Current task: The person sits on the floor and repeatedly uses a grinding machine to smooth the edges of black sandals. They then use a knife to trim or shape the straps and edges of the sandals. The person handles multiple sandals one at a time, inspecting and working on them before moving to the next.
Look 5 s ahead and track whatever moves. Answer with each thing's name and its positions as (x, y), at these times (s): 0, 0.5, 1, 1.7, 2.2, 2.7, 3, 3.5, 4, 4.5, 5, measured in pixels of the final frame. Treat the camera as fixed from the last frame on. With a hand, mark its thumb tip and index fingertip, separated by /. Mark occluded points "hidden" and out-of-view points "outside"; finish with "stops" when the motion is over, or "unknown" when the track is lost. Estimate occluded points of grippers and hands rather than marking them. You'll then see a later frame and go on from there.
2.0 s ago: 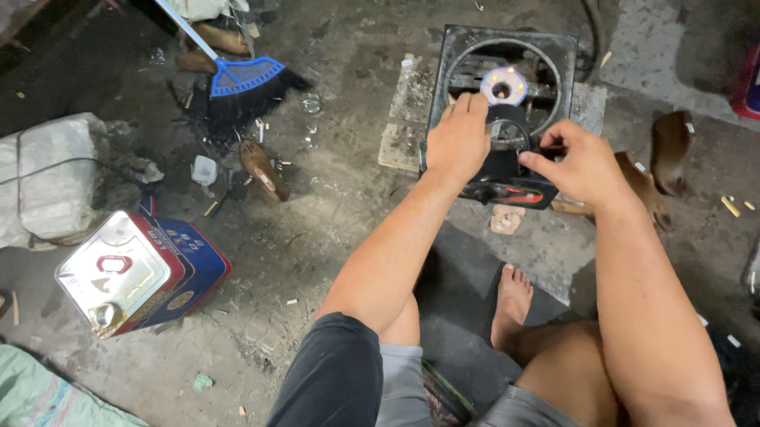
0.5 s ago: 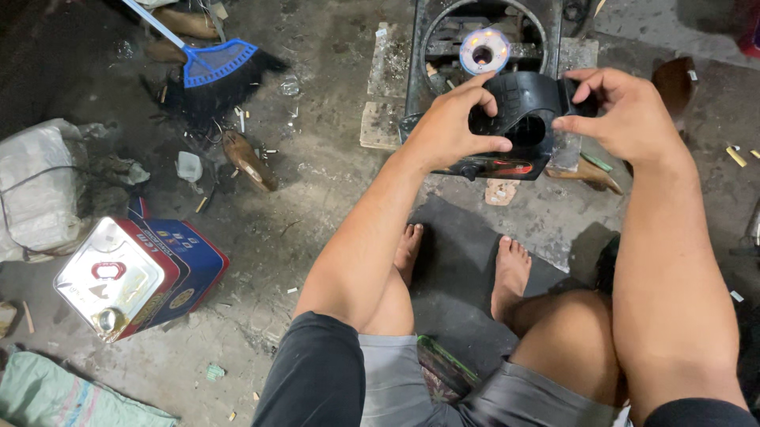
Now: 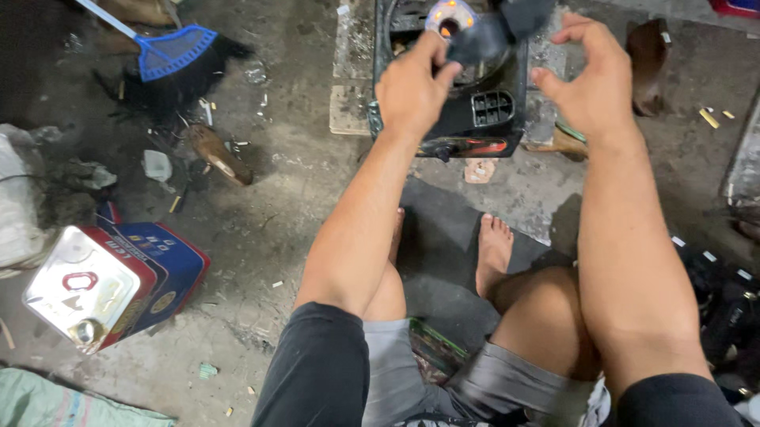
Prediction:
black rubber sandal sole: (499, 30) (439, 16) (553, 176) (587, 359) (599, 362) (599, 362) (599, 362) (599, 362) (599, 362) (599, 362) (600, 377)
black strappy sandal upper with tan underside: hidden hidden hidden outside (712, 308) (590, 158) (632, 66) (561, 32) (513, 8) (505, 77) (516, 300)
left hand: (458, 67)/(435, 59) (411, 46)/(394, 40) (510, 173)/(500, 170) (574, 357)/(587, 317) (573, 300)/(660, 244) (590, 287)/(568, 158) (607, 215)/(516, 127) (564, 218)/(535, 173) (556, 221)/(528, 181) (472, 117)/(400, 77) (492, 250)/(500, 201)
right hand: (537, 74)/(560, 47) (574, 70)/(598, 40) outside outside outside/(745, 345) (651, 219)/(653, 181) (654, 96)/(682, 63) unknown

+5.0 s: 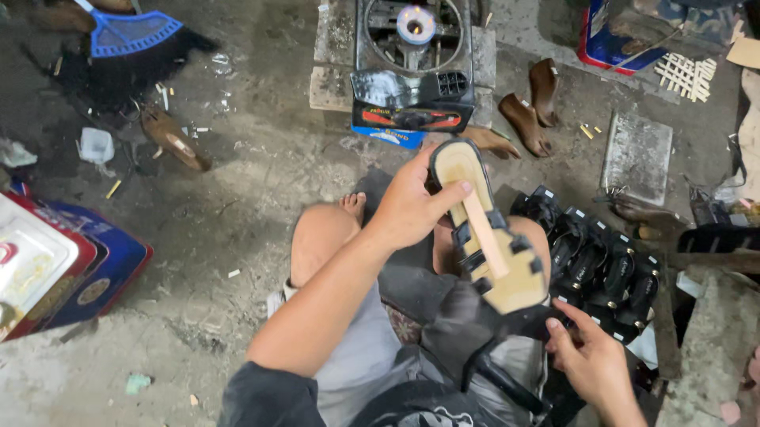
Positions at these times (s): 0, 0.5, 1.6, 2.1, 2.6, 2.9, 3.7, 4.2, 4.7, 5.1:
black rubber sandal sole: (537, 323) (685, 313) (470, 320) (471, 321) (463, 326) (470, 320) (504, 308) (501, 289) (481, 305) (481, 308)
black strappy sandal upper with tan underside: (487, 228) (452, 330) (458, 312) (466, 311) (465, 312) (480, 300) (491, 282) (494, 261) (476, 280) (482, 285)
left hand: (469, 185)/(473, 149) (437, 287)/(443, 245) (439, 287)/(459, 256) (463, 298)/(464, 266) (468, 306)/(462, 273) (431, 287)/(422, 257) (481, 343)/(452, 277) (480, 333)/(461, 277) (461, 295)/(453, 272) (474, 287)/(478, 259)
right hand: (552, 321)/(557, 306) (675, 324)/(676, 313) (484, 314)/(487, 286) (479, 321)/(479, 292) (475, 326)/(473, 297) (504, 371)/(504, 341) (510, 304)/(529, 281) (509, 282)/(531, 258) (518, 279)/(519, 271) (510, 289)/(515, 280)

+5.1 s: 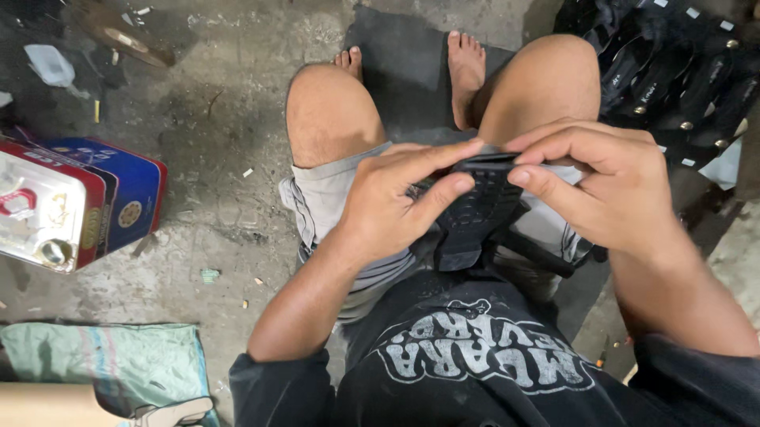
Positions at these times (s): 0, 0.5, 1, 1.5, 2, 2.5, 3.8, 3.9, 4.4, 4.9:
black rubber sandal sole: (475, 211) (476, 210) (478, 212) (484, 165) (435, 170) (458, 175) (574, 189) (591, 178) (454, 212) (462, 202)
black strappy sandal upper with tan underside: (475, 178) (476, 176) (468, 199) (468, 182) (437, 178) (458, 184) (577, 203) (589, 196) (466, 214) (460, 213)
left hand: (461, 187)/(462, 145) (458, 162)/(461, 146) (434, 160)/(438, 140) (419, 167)/(397, 134) (482, 194)/(477, 184) (489, 188)/(493, 177) (595, 275)/(613, 203) (564, 266)/(571, 209) (441, 248)/(406, 205) (460, 219)/(443, 185)
right hand: (519, 174)/(525, 158) (505, 170)/(509, 154) (527, 182)/(517, 142) (522, 181)/(534, 146) (498, 181)/(502, 167) (511, 181)/(522, 150) unknown

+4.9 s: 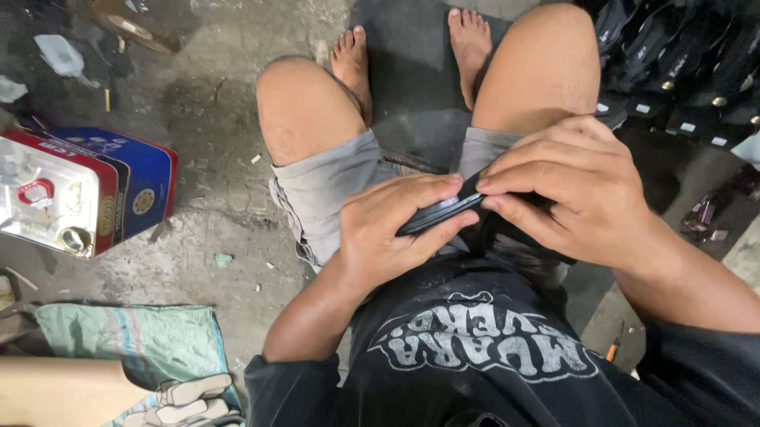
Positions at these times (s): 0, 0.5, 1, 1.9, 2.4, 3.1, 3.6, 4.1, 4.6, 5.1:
black rubber sandal sole: (475, 199) (519, 163) (506, 179) (452, 192) (445, 152) (445, 211) (442, 206) (449, 207) (449, 211) (449, 216)
black strappy sandal upper with tan underside: (473, 211) (506, 206) (496, 213) (452, 181) (429, 156) (428, 208) (426, 205) (432, 202) (432, 203) (432, 208)
black-handled hammer: hidden hidden hidden hidden hidden (552, 256) (537, 250) (536, 227) (535, 224) (541, 207)
left hand: (472, 218)/(454, 182) (445, 234)/(472, 197) (440, 251)/(456, 199) (431, 167)/(447, 144) (460, 208)/(386, 106) (444, 272)/(432, 144) (442, 268)/(430, 146) (445, 237)/(432, 154) (442, 234)/(436, 156) (445, 217)/(424, 129)
right hand: (483, 202)/(489, 183) (492, 221)/(499, 208) (506, 231)/(515, 211) (507, 202)/(490, 179) (482, 227)/(488, 170) (514, 268)/(507, 250) (483, 262)/(481, 248) (484, 240)/(480, 229) (480, 233)/(477, 220) (485, 218)/(481, 208)

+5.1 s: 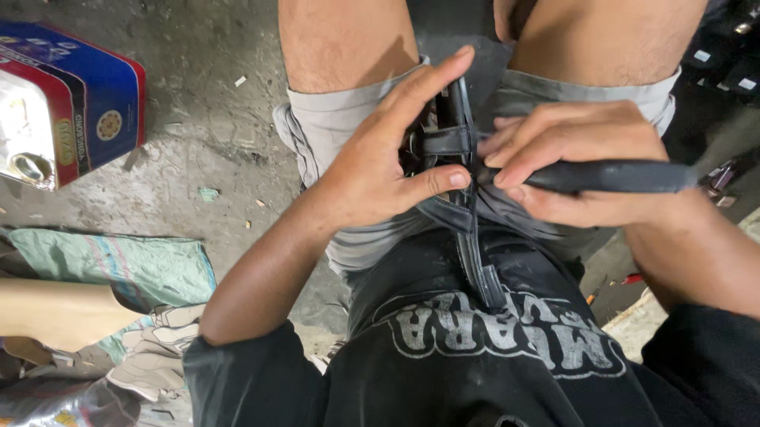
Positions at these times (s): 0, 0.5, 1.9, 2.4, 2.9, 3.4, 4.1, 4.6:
black rubber sandal sole: (473, 184) (471, 188) (499, 176) (486, 181) (467, 191) (464, 184) (470, 165) (452, 149)
black strappy sandal upper with tan underside: (451, 172) (450, 182) (472, 173) (460, 178) (454, 197) (455, 189) (460, 175) (442, 166)
black-handled hammer: (588, 177) (592, 152) (667, 192) (614, 226) (577, 233) (573, 217) (547, 212) (569, 228)
left hand: (466, 184)/(452, 59) (459, 160)/(454, 74) (499, 181)/(505, 144) (494, 234)/(514, 128) (472, 244)/(497, 183) (476, 245)/(499, 195) (488, 209)/(476, 107) (467, 233)/(448, 119)
right hand: (516, 188)/(513, 174) (514, 169)/(511, 155) (552, 204)/(561, 185) (540, 229)/(546, 216) (511, 243)/(516, 236) (517, 240)/(517, 229) (506, 229)/(511, 185) (510, 247)/(513, 223)

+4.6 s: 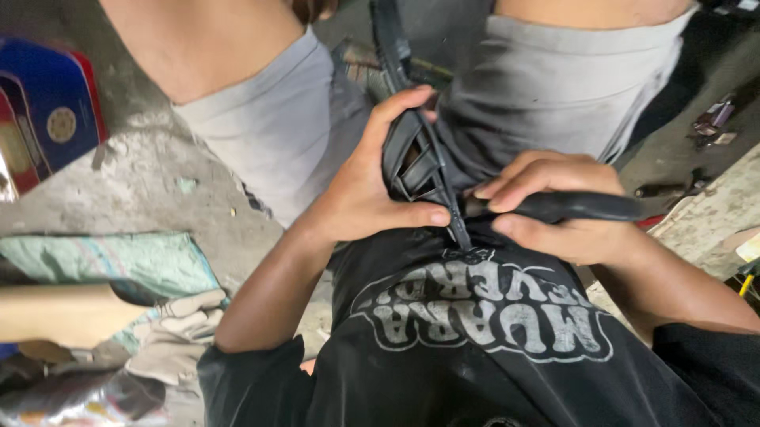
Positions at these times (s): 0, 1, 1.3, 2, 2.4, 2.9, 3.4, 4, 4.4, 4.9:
black rubber sandal sole: (422, 128) (427, 134) (421, 138) (431, 157) (439, 161) (453, 160) (461, 162) (442, 98) (698, 36) outside
black strappy sandal upper with tan underside: (412, 148) (416, 156) (409, 158) (420, 174) (427, 180) (438, 178) (446, 180) (453, 78) (726, 45) outside
black-handled hammer: (558, 206) (556, 219) (548, 210) (570, 219) (580, 227) (601, 221) (608, 215) (581, 204) (570, 199) (570, 199)
left hand: (446, 220)/(414, 94) (446, 243)/(435, 157) (440, 232)/(430, 168) (444, 231)/(419, 124) (445, 225)/(420, 125) (442, 230)/(408, 89) (442, 224)/(418, 92) (455, 207)/(424, 94) (279, 39)/outside outside
right hand: (494, 232)/(496, 205) (487, 243)/(487, 232) (485, 236)/(486, 220) (510, 246)/(514, 233) (507, 252)/(504, 237) (510, 247)/(508, 230) (517, 236)/(507, 217) (503, 244)/(531, 175) (675, 105)/(732, 93) outside

